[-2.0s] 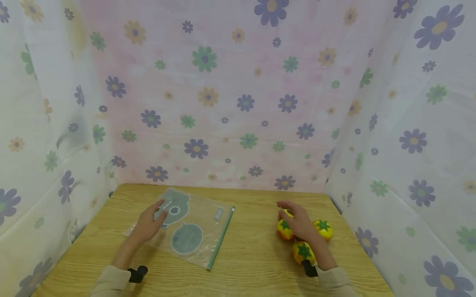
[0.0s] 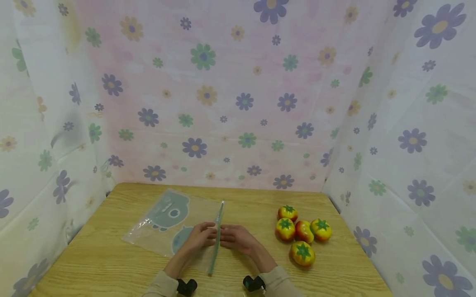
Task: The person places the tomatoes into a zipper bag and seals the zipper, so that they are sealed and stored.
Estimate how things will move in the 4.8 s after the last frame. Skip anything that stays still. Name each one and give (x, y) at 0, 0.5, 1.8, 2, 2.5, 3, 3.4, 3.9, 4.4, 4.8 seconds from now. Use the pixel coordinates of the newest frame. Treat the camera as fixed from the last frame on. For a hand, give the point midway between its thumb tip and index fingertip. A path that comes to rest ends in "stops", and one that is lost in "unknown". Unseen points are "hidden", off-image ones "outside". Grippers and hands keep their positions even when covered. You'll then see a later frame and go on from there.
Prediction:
clear zipper bag with green seal: (181, 228) (182, 229) (179, 236) (180, 236) (180, 236) (182, 235) (183, 234) (183, 234) (192, 233) (194, 228)
left hand: (218, 228) (221, 230) (222, 229) (221, 228) (223, 226) (219, 224) (217, 221) (217, 217) (205, 213) (193, 209)
right hand: (225, 230) (223, 232) (221, 233) (222, 233) (222, 230) (226, 228) (225, 225) (225, 223) (231, 222) (237, 222)

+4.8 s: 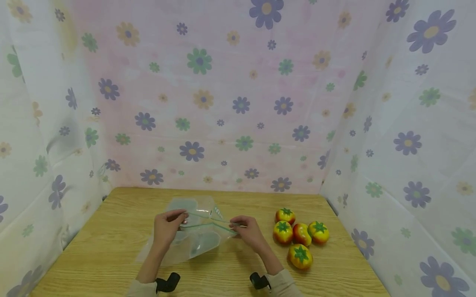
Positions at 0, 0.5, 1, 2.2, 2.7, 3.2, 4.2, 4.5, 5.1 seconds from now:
left hand: (190, 213) (188, 214) (196, 217) (210, 219) stops
right hand: (235, 226) (236, 223) (236, 223) (232, 226) (230, 226) (243, 223) (290, 232) (300, 243) (303, 257)

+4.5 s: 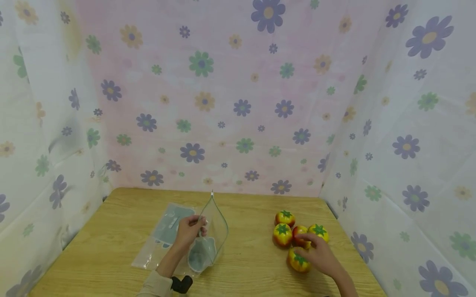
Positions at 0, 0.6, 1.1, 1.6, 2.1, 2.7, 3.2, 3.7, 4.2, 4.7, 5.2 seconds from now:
yellow-red tomato with green top: (299, 260) (296, 259) (293, 259) (292, 258) (283, 259) (269, 259) (261, 253) (250, 238) (238, 232) (229, 230) (226, 228)
right hand: (299, 245) (302, 259) (299, 259) (299, 259) (289, 260) (274, 258) (266, 252) (256, 237) (245, 232) (235, 229) (232, 228)

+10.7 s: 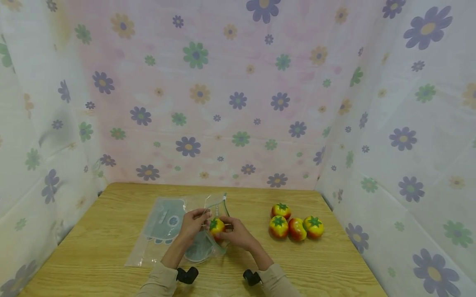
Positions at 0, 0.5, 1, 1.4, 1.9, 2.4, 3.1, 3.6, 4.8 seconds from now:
yellow-red tomato with green top: (216, 228) (213, 227) (212, 225) (210, 225) (209, 226) (205, 230) stops
right hand: (221, 227) (218, 227) (217, 226) (216, 225) (215, 225) (211, 226) (217, 226) (229, 222) (260, 216)

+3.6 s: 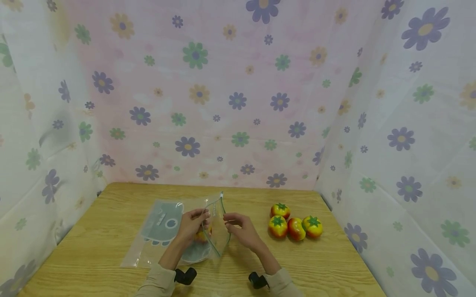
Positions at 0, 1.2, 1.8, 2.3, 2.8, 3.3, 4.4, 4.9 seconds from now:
yellow-red tomato with green top: (277, 227) (277, 227) (277, 227) (278, 226) (270, 227) (267, 226) (253, 223) (237, 224)
right hand: (229, 222) (259, 216) (275, 213) (283, 220) (278, 224) (272, 224) (260, 222) (245, 223)

